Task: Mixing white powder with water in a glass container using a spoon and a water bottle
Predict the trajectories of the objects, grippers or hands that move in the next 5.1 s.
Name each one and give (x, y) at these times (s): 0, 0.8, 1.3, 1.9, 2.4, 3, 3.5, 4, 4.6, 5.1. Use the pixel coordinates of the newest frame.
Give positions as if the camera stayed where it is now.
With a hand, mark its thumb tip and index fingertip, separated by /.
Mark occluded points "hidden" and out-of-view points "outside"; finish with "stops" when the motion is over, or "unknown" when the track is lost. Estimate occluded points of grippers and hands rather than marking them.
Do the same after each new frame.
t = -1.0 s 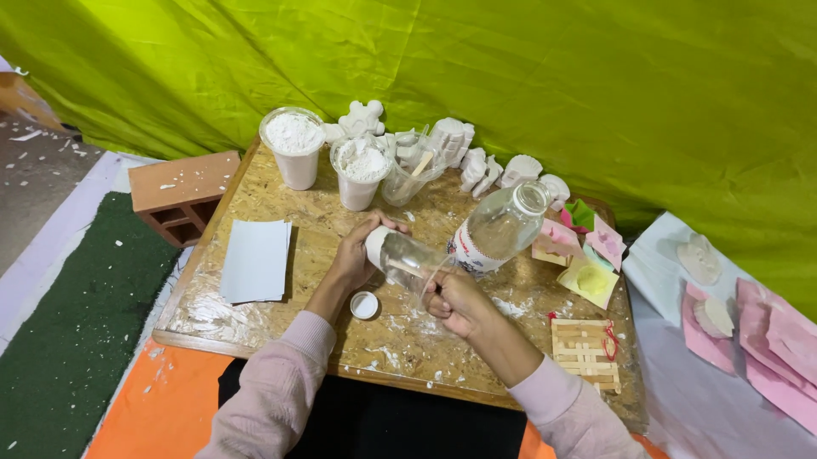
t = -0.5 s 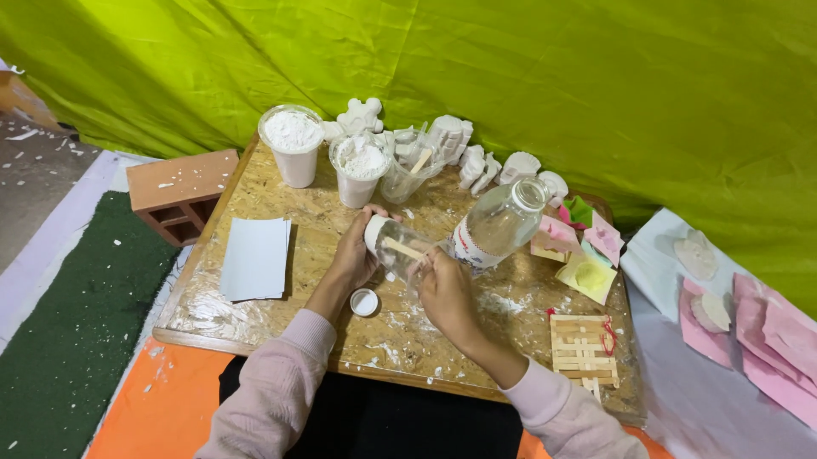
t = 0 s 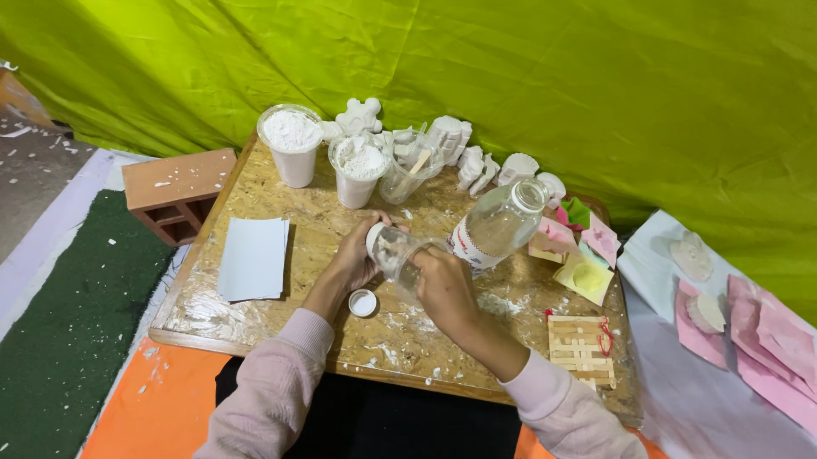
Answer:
clear plastic cup with white paste: (400, 255) (388, 253) (383, 252) (389, 247) (383, 251) (377, 252) (379, 252) (383, 252) (381, 252) (395, 244)
wooden stirring stick: (397, 254) hidden hidden (392, 234) hidden hidden (385, 245) (387, 245) (395, 239) (401, 236)
left hand: (375, 214)/(388, 223) (376, 211)/(384, 220) (372, 210)/(383, 216) (364, 210)/(374, 214) (367, 208)/(375, 214) (367, 213)/(376, 216) (367, 216)/(376, 217) (367, 217)/(375, 218) (370, 214)/(378, 219) (365, 209)/(375, 209)
right hand: (424, 267)/(408, 270) (398, 271)/(391, 277) (401, 259)/(391, 247) (414, 256)/(411, 246) (401, 257)/(389, 258) (394, 258)/(389, 253) (403, 255)/(398, 250) (412, 252)/(405, 246) (395, 268)/(388, 262) (426, 254)/(418, 249)

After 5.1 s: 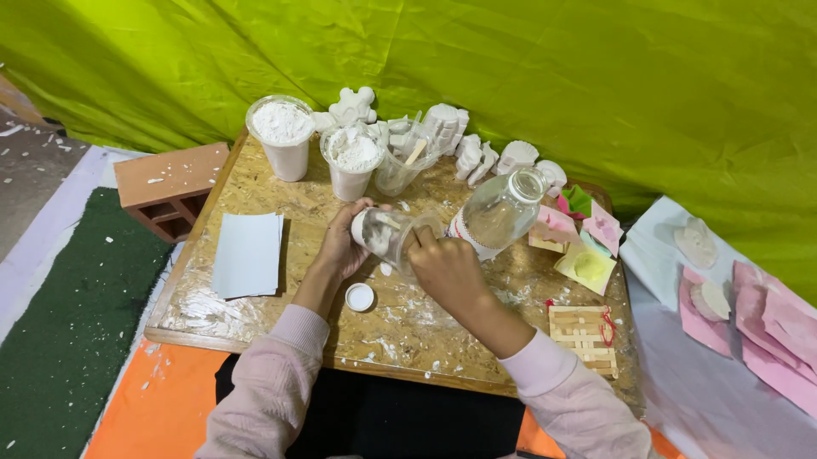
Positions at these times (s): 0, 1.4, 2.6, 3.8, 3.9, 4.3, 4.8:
clear plastic cup with white paste: (392, 238) (384, 249) (390, 247) (397, 247) (397, 245) (382, 249) (377, 251)
wooden stirring stick: (397, 231) hidden hidden (399, 248) (397, 243) hidden hidden
right hand: (423, 249)/(415, 244) (389, 257)/(390, 257) (419, 245)/(404, 234) (414, 249)/(409, 257) (414, 245)/(404, 257) (396, 258)/(391, 257) (392, 259)/(393, 247)

